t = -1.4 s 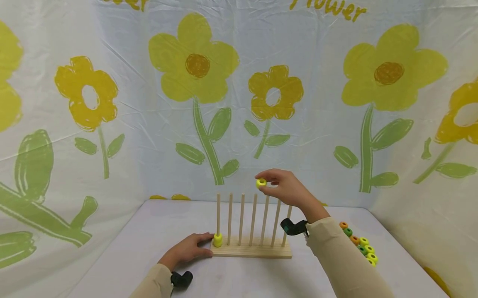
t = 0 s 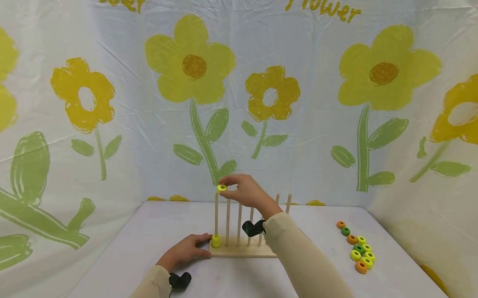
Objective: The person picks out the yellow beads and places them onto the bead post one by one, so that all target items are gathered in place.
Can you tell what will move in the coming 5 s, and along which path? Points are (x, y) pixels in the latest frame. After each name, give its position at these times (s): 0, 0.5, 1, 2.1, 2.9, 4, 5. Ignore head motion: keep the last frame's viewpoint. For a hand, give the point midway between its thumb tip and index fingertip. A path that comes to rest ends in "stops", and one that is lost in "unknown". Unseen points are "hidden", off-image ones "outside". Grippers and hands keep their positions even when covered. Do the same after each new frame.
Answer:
yellow bead: (221, 189) (217, 191) (216, 194) (216, 233) stops
right hand: (219, 190) (215, 193) (213, 196) (223, 194) (251, 191) (304, 207) (334, 231)

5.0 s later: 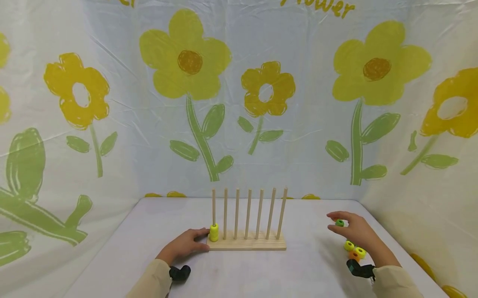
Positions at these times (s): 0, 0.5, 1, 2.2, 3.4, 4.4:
yellow bead: (349, 246) (349, 246) (349, 246) (347, 245) (339, 233) (322, 220)
right hand: (329, 224) (336, 230) (342, 238) (348, 249) (340, 237) (323, 222)

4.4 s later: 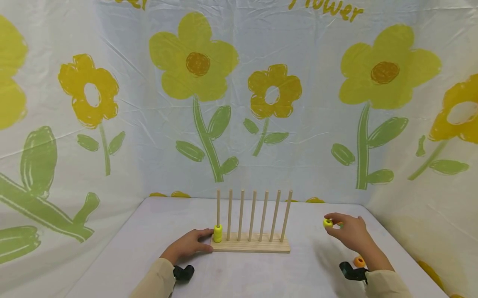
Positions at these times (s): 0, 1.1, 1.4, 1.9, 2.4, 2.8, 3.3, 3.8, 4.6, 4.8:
yellow bead: (328, 223) (313, 210) (309, 204) (299, 193) (279, 186) (269, 184) (257, 182) (245, 181) (227, 185) (225, 185)
right hand: (328, 226) (314, 210) (310, 205) (299, 194) (279, 187) (268, 186) (255, 183) (244, 183) (226, 186) (224, 186)

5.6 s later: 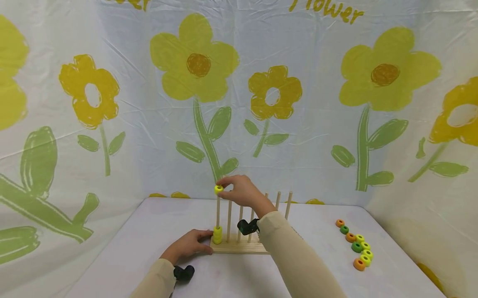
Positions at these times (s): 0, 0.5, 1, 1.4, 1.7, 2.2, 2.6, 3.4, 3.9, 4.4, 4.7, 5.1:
yellow bead: (219, 190) (218, 193) (218, 224) stops
right hand: (217, 191) (217, 195) (218, 195) (221, 192) (224, 191) (237, 187) (250, 186) (285, 195) (304, 210) (317, 222) (323, 226) (332, 233)

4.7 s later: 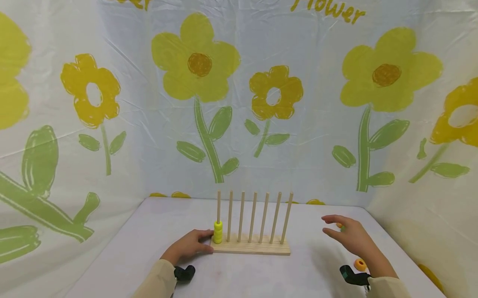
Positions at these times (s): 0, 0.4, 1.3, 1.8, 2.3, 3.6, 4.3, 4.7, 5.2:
yellow bead: (367, 259) (367, 259) (367, 259) (367, 259) (365, 257) (360, 246) (345, 230) (331, 217) (314, 204)
right hand: (324, 226) (333, 233) (353, 248) (363, 257) (367, 262) (360, 250) (345, 232) (331, 219) (314, 205)

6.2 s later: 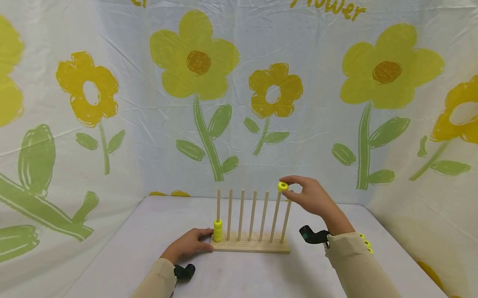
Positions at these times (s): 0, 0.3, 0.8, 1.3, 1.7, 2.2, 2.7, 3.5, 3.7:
yellow bead: (282, 186) (274, 183) (260, 180) (246, 181) (235, 183) (226, 185) (221, 187) stops
right hand: (283, 187) (274, 185) (259, 181) (245, 182) (234, 185) (225, 186) (220, 188) stops

